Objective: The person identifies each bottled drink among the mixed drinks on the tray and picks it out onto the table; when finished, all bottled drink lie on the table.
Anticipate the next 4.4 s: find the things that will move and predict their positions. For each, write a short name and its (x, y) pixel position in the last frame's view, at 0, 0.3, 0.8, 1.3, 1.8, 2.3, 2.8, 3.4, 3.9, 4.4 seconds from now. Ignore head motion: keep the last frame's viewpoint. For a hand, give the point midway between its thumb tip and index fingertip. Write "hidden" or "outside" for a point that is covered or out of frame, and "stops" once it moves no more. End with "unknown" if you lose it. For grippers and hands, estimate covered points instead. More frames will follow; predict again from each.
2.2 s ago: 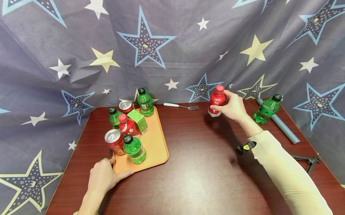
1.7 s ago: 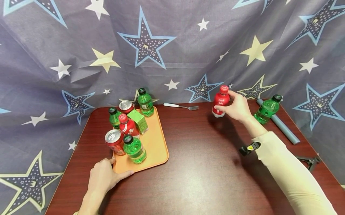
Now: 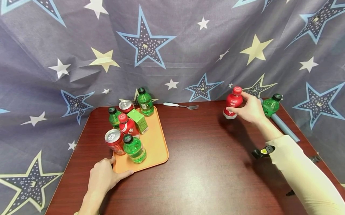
red plastic bottle with red cap: (233, 103) (238, 105) (244, 106) (250, 106) (256, 108) (261, 110) (265, 114) (268, 117) (271, 119) (273, 122)
right hand: (227, 101) (231, 102) (238, 103) (244, 103) (249, 104) (254, 106) (258, 110) (261, 113) (264, 116) (266, 118)

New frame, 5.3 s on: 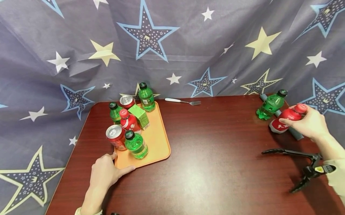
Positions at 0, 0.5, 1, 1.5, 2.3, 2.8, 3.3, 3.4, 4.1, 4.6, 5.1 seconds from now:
red plastic bottle with red cap: (287, 119) (287, 117) (289, 118) (289, 119) (289, 118) (296, 122) stops
right hand: (281, 114) (283, 114) (284, 114) (282, 113) (281, 113) (288, 102) (294, 81) (290, 78) (250, 69) (231, 67) (210, 73)

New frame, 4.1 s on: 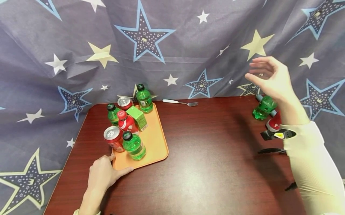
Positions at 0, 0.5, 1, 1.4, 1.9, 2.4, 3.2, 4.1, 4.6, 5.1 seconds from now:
right hand: (244, 69) (226, 68) (206, 74) (189, 79) (178, 92) (168, 105) (155, 121) (142, 134) (132, 140) (128, 141)

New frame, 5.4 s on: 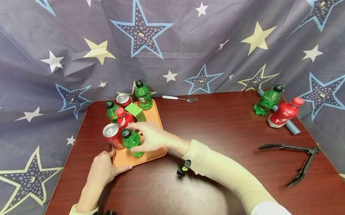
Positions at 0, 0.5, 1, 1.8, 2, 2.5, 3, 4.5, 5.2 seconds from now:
green soda bottle with black cap: (133, 143) (132, 142) (134, 141) (153, 123) (160, 116) (173, 109) (187, 103) (226, 95) (239, 97)
right hand: (125, 140) (124, 143) (125, 142) (144, 123) (150, 117) (163, 109) (177, 102) (216, 93) (230, 95)

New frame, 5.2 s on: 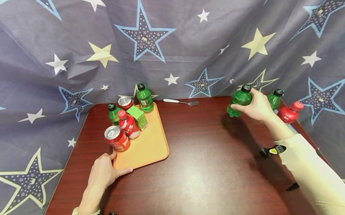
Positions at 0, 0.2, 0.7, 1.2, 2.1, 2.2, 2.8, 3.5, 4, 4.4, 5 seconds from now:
green soda bottle with black cap: (240, 101) (243, 101) (249, 101) (254, 102) (255, 104) (255, 105) (255, 107) (258, 111) (260, 113) (262, 116) (264, 118)
right hand: (231, 98) (234, 99) (241, 99) (245, 99) (247, 102) (246, 102) (247, 105) (249, 108) (251, 110) (253, 112) (255, 115)

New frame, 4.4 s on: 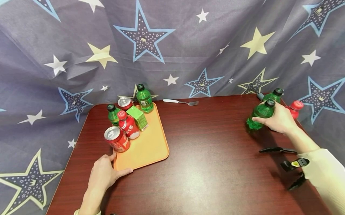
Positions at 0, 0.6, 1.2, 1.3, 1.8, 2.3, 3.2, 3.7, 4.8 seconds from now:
right hand: (252, 112) (255, 114) (255, 115) (256, 113) (259, 109) (259, 109) (261, 110) (261, 110) (247, 98)

